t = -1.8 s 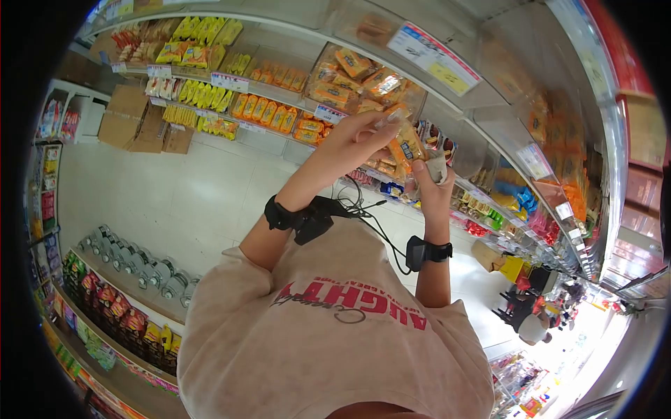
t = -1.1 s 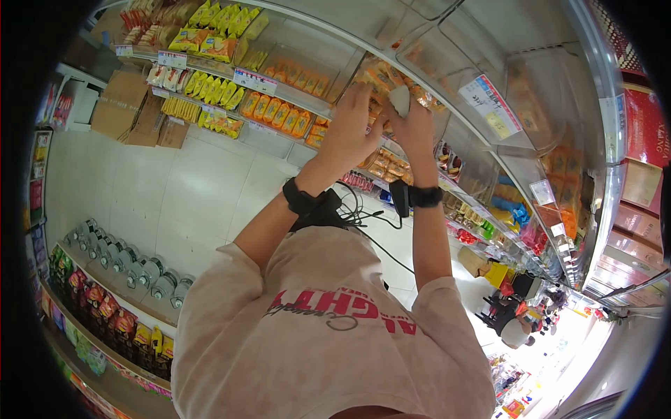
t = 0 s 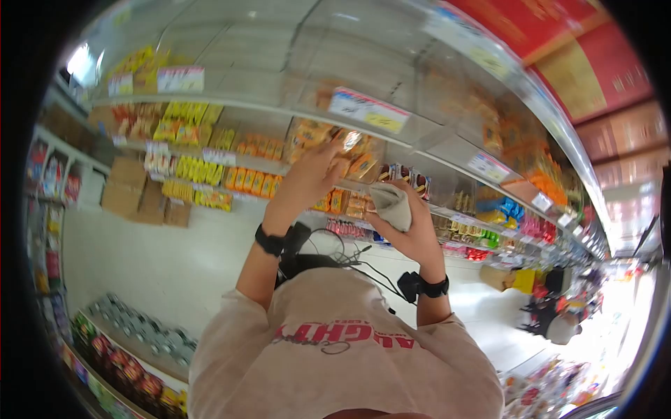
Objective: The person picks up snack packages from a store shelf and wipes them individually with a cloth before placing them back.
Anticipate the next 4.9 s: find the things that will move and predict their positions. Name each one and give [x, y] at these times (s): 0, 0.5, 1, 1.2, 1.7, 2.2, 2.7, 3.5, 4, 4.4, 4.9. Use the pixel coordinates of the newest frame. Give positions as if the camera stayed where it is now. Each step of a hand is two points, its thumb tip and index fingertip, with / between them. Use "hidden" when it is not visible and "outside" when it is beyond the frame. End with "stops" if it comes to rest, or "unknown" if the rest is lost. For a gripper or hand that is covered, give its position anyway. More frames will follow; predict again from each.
gray cleaning cloth: [391, 204] [544, 162] [492, 120] [487, 124] [509, 124] [534, 138] [517, 129] [520, 131] [521, 131] [514, 133] [510, 133]
orange wrapped snack cake: hidden hidden hidden hidden [487, 117] [499, 117] [498, 131] [497, 139] [500, 141] [496, 136] [495, 121]
left hand: [341, 165]/[342, 145] [493, 174]/[500, 170] [487, 131]/[478, 124] [491, 138]/[480, 132] [493, 126]/[484, 105] [503, 133]/[496, 112] [509, 145]/[498, 125] [509, 126]/[501, 120] [509, 128]/[503, 122] [497, 113]/[497, 108] [496, 102]/[493, 97]
right hand: [371, 218]/[382, 186] [532, 159]/[538, 152] [491, 133]/[492, 129] [486, 139]/[487, 137] [504, 129]/[511, 117] [529, 124]/[527, 116] [511, 132]/[515, 118] [515, 130]/[517, 117] [517, 130]/[520, 118] [506, 132]/[505, 117] [500, 135]/[493, 139]

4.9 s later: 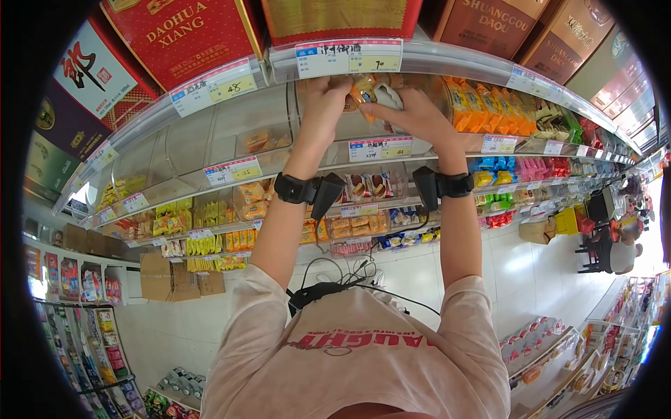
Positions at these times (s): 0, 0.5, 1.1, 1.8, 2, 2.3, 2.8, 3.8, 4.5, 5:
gray cleaning cloth: [388, 96] [405, 86] [404, 86] [410, 86] [409, 86] [401, 86] [403, 85] [395, 93] [403, 87] [420, 86]
orange wrapped snack cake: [364, 95] [371, 97] [365, 86] [379, 90] [381, 92] [374, 94] [378, 90] [371, 85] [366, 93] [374, 94]
left hand: [351, 77]/[353, 72] [362, 74]/[358, 68] [371, 93]/[360, 68] [393, 103]/[382, 90] [393, 100]/[383, 90] [390, 107]/[383, 84] [388, 101]/[382, 87] [372, 80]/[369, 78] [383, 102]/[372, 83] [382, 103]/[368, 80]
right hand: [366, 109]/[379, 113] [378, 87]/[384, 83] [384, 86]/[389, 83] [390, 77]/[398, 72] [390, 77]/[397, 75] [380, 85]/[386, 85] [386, 81]/[388, 78] [373, 103]/[379, 101] [390, 79]/[396, 74] [403, 77]/[410, 64]

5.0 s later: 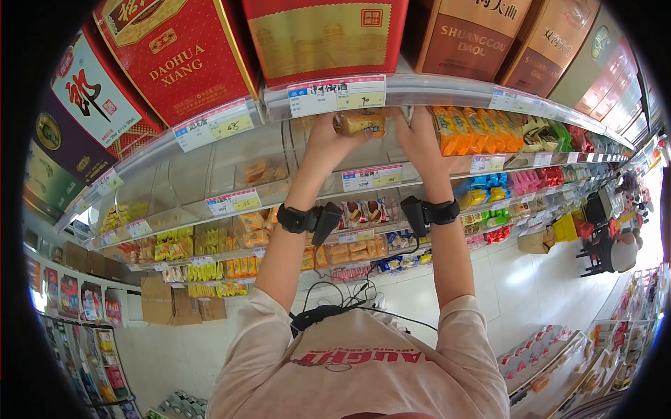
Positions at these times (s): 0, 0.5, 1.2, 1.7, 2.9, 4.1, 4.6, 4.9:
gray cleaning cloth: [407, 114] [392, 115] [390, 119] [385, 121] [392, 118] [391, 122] [450, 229] [392, 263]
orange wrapped snack cake: [364, 125] [368, 127] [374, 145] [371, 143] [374, 139] [362, 117] [399, 242] [347, 270]
left hand: [372, 134]/[358, 112] [360, 120]/[349, 107] [375, 138]/[367, 123] [358, 123]/[358, 121] [361, 119]/[363, 119] [366, 123]/[362, 107] [386, 259]/[386, 226] [336, 289]/[334, 259]
right hand: [390, 107]/[397, 94] [382, 112]/[386, 101] [373, 118]/[378, 111] [370, 121]/[376, 114] [377, 118]/[383, 111] [370, 130]/[395, 99] [431, 254]/[429, 199] [361, 290]/[369, 254]

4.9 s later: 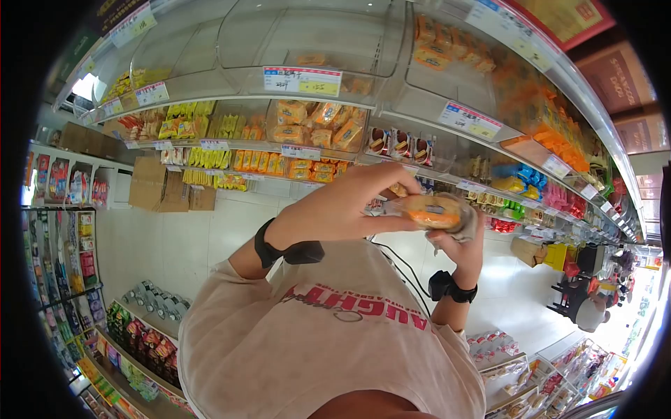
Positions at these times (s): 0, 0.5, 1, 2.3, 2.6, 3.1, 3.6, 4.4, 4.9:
gray cleaning cloth: [461, 220] [362, 180] [294, 143] [263, 156] [302, 162] [396, 175] [434, 200] [490, 65] [467, 62]
orange wrapped snack cake: [430, 213] [313, 167] [257, 134] hidden hidden hidden hidden hidden hidden
left hand: [407, 229]/[418, 194] [303, 173]/[310, 152] [249, 131]/[253, 121] [254, 125]/[256, 122] [255, 124]/[255, 114] [321, 171]/[332, 157] [408, 186]/[403, 180] [458, 61]/[456, 59] [454, 72]/[447, 66]
right hand: [420, 235]/[436, 199] [338, 174]/[343, 174] [275, 133]/[285, 141] [249, 164]/[258, 143] [284, 169]/[300, 142] [404, 176]/[401, 165] [446, 214]/[437, 191] [489, 64]/[488, 56] [462, 76]/[468, 65]

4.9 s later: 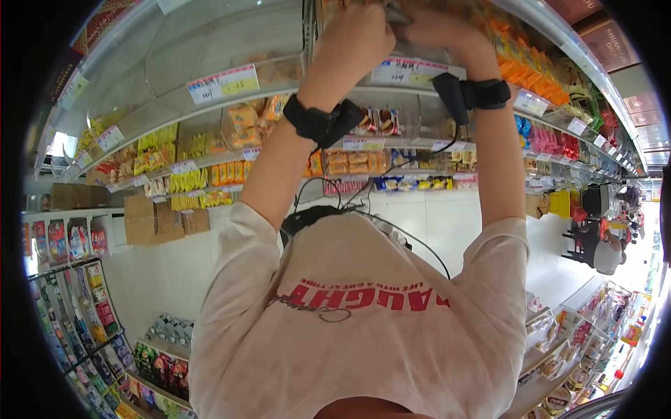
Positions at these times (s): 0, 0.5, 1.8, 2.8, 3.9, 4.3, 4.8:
gray cleaning cloth: [396, 15] hidden [363, 184] [280, 154] [449, 239] [459, 249] [380, 237]
orange wrapped snack cake: hidden hidden [335, 154] [226, 189] [284, 219] [302, 213] [304, 219]
left hand: [379, 27]/[372, 24] [377, 19]/outside [292, 141]/[303, 131] [187, 178]/[195, 180] [271, 215]/[276, 217] [289, 211]/[293, 212] [288, 220]/[290, 216]
right hand: [393, 30]/[401, 19] [404, 30]/[406, 21] [355, 190]/[346, 171] [271, 150]/[277, 143] [448, 234]/[442, 223] [461, 242]/[454, 235] [377, 236]/[380, 231]

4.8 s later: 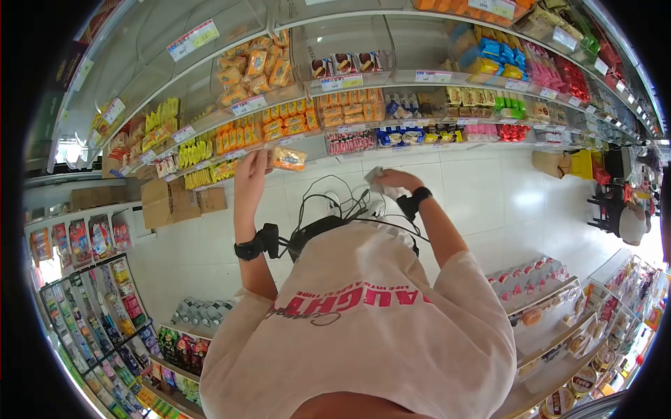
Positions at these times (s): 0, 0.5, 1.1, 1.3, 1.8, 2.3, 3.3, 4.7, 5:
gray cleaning cloth: [380, 182] [364, 136] [350, 159] [366, 148] [334, 170] [346, 153] [328, 149] [323, 145] [329, 137]
orange wrapped snack cake: [288, 159] [290, 156] [299, 151] [290, 151] [287, 154] [275, 148] [256, 152] [294, 144] [307, 157]
left hand: [263, 151]/[268, 151] [260, 151]/[267, 148] [268, 141]/[275, 139] [256, 144]/[264, 139] [256, 149]/[264, 148] [242, 142]/[256, 137] [259, 157]/[242, 135] [304, 166]/[279, 135] [315, 175]/[296, 141]
right hand: [374, 180]/[380, 178] [367, 130]/[361, 131] [325, 153]/[330, 148] [347, 140]/[348, 134] [312, 166]/[316, 161] [326, 151]/[327, 147] [303, 154]/[308, 147] [321, 142]/[324, 115] [311, 130]/[296, 123]

